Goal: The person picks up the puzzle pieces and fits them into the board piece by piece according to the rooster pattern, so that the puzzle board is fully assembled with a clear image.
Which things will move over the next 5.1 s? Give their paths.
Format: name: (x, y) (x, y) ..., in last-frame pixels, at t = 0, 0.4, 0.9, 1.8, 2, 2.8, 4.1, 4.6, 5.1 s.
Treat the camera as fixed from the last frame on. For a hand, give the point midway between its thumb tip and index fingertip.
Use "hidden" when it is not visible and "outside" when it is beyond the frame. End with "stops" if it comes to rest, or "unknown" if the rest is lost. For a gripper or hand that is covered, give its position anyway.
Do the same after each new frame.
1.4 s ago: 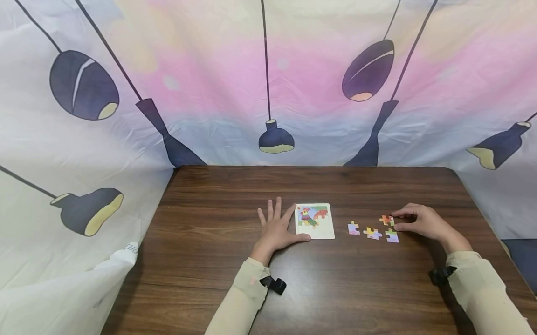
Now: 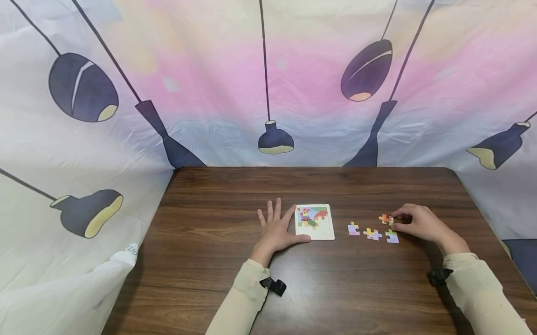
red and orange puzzle piece: (387, 219) (386, 217) (377, 217) (350, 215) (343, 216) (327, 219) (323, 220) stops
right hand: (386, 223) (387, 222) (377, 221) (349, 218) (342, 219) (326, 221) (320, 223) (318, 224) (335, 219)

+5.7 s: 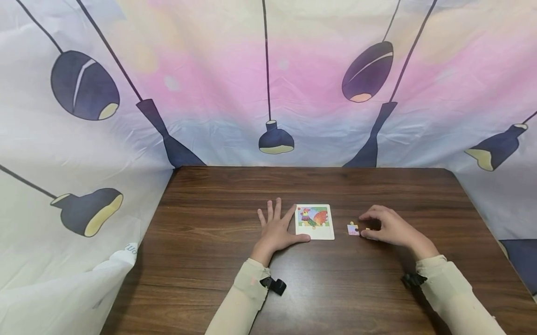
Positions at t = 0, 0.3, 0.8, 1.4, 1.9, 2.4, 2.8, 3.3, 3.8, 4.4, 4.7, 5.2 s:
pink and lavender puzzle piece: (353, 229) (353, 229) (353, 229) (352, 229) (346, 227) (331, 225) (323, 224) (308, 227) (305, 229) stops
right hand: (354, 228) (353, 231) (351, 232) (351, 232) (344, 230) (330, 227) (320, 226) (307, 229) (303, 231) stops

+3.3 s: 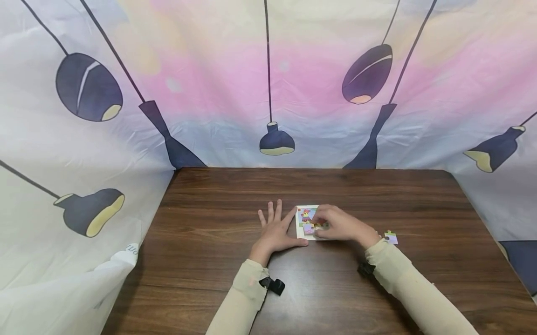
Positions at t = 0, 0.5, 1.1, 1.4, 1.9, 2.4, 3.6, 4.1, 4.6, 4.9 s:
right hand: (307, 230) (303, 232) (302, 231) (301, 231) (302, 229) (332, 214) (370, 234) (369, 238) (367, 239) (365, 236)

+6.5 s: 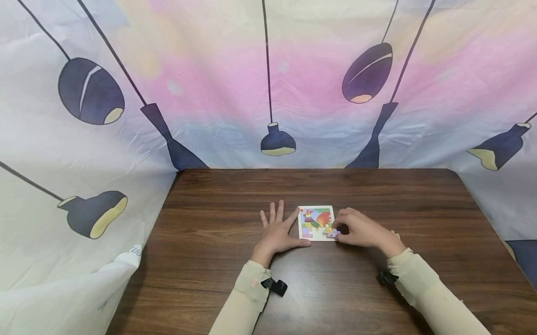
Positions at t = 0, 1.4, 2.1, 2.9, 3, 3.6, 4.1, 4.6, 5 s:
yellow and lavender puzzle piece: (331, 232) (316, 231) stops
green and lavender puzzle piece: (394, 236) (394, 236) (394, 236) (394, 236) (394, 236) (394, 236) (384, 235) (364, 231) (353, 231)
right hand: (329, 235) (313, 234) (314, 232) (386, 233) (389, 238) (391, 241) (382, 239) (361, 235) (350, 233)

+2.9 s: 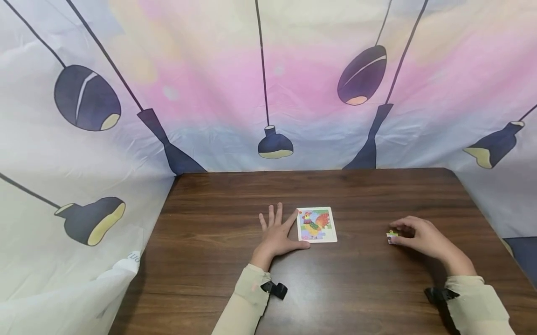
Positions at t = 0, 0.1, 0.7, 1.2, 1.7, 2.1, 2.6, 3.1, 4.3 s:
green and lavender puzzle piece: (393, 237) (393, 237) (392, 236) (383, 235) (363, 232) (352, 232) (332, 231) (327, 234) (326, 234)
right hand: (384, 234) (387, 238) (389, 241) (381, 240) (360, 236) (349, 234) (330, 234) (324, 236) (320, 233)

